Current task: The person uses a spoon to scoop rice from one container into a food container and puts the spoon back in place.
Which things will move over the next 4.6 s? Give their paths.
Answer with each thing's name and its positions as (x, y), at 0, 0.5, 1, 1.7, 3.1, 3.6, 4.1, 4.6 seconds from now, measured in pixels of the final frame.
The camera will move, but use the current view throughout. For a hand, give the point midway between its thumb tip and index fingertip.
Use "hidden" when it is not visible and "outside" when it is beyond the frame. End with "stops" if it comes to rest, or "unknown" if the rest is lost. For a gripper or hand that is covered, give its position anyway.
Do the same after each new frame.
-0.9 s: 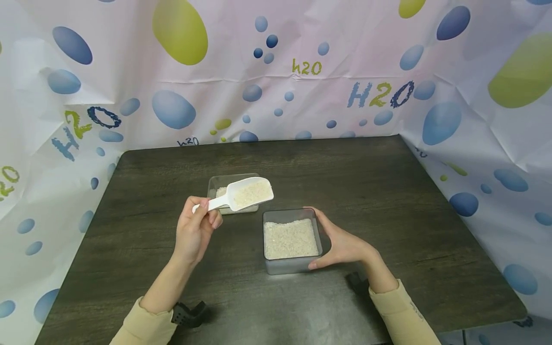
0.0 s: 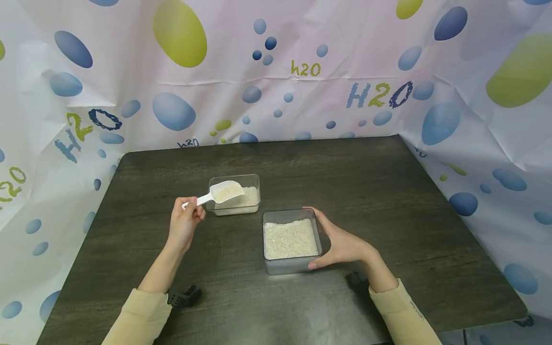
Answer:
white plastic scoop: (216, 194) (223, 197) (229, 196) (224, 187) (268, 218) (273, 225) (273, 235) (274, 235)
left hand: (193, 199) (203, 197) (219, 191) (213, 188) (250, 218) (264, 232) (265, 235) (266, 230)

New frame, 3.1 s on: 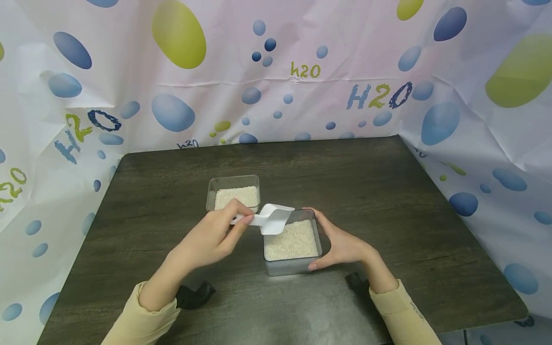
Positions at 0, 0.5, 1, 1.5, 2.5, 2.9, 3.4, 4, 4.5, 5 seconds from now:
white plastic scoop: (267, 219) (273, 227) (272, 236) (274, 236) (270, 233) (268, 228) (267, 226) (229, 196) (217, 192) (217, 195)
left hand: (250, 219) (264, 233) (265, 236) (266, 231) (245, 232) (241, 233) (238, 230) (200, 205) (190, 200) (196, 199)

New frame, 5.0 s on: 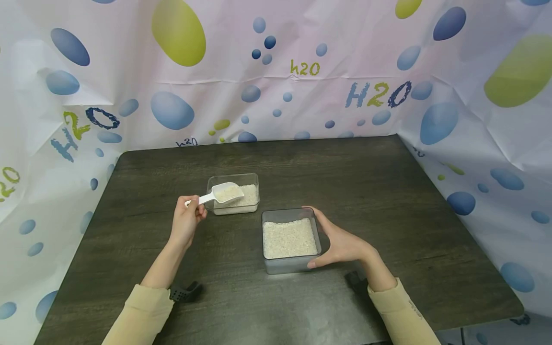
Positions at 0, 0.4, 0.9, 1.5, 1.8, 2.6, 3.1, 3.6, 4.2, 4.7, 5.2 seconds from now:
white plastic scoop: (216, 194) (219, 195) (220, 194) (216, 187) (217, 181) (252, 203) (274, 227) (274, 232) (278, 231) (276, 233) (270, 230)
left hand: (196, 198) (199, 194) (203, 189) (204, 184) (201, 182) (227, 198) (265, 225) (267, 226) (262, 221) (253, 227) (245, 228)

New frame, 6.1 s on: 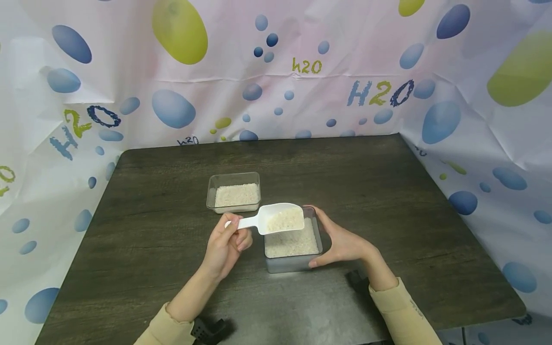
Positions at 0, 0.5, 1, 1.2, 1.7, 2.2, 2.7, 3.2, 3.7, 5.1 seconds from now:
white plastic scoop: (267, 219) (245, 200) (221, 188) (220, 187) (220, 191) (227, 192) (225, 192) (214, 190) (220, 184) (276, 231)
left hand: (238, 222) (215, 207) (194, 195) (194, 194) (199, 196) (209, 191) (208, 188) (198, 186) (198, 181) (267, 227)

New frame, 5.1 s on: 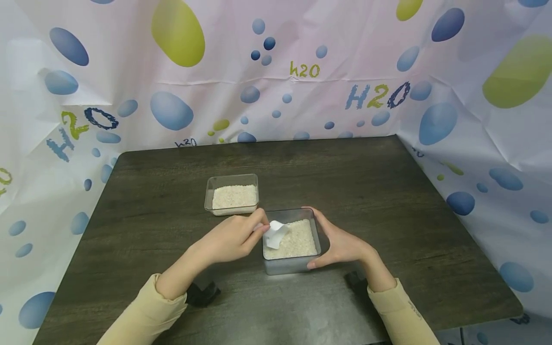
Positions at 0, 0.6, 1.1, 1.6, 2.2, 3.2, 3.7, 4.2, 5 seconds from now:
white plastic scoop: (274, 233) (274, 233) (278, 233) (274, 229) (271, 227) (241, 200) (218, 185) (215, 191) (218, 194)
left hand: (266, 229) (265, 226) (260, 225) (251, 222) (244, 226) (210, 204) (190, 189) (191, 194) (199, 191)

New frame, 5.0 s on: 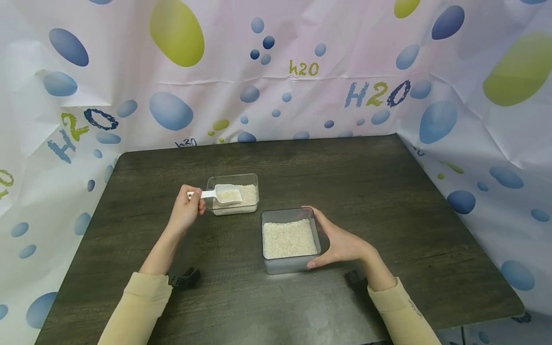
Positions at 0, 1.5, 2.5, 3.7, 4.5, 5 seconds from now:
white plastic scoop: (218, 194) (227, 189) (270, 220) (277, 233) (279, 232) (273, 231)
left hand: (200, 191) (213, 193) (257, 229) (263, 225) (256, 228) (246, 231)

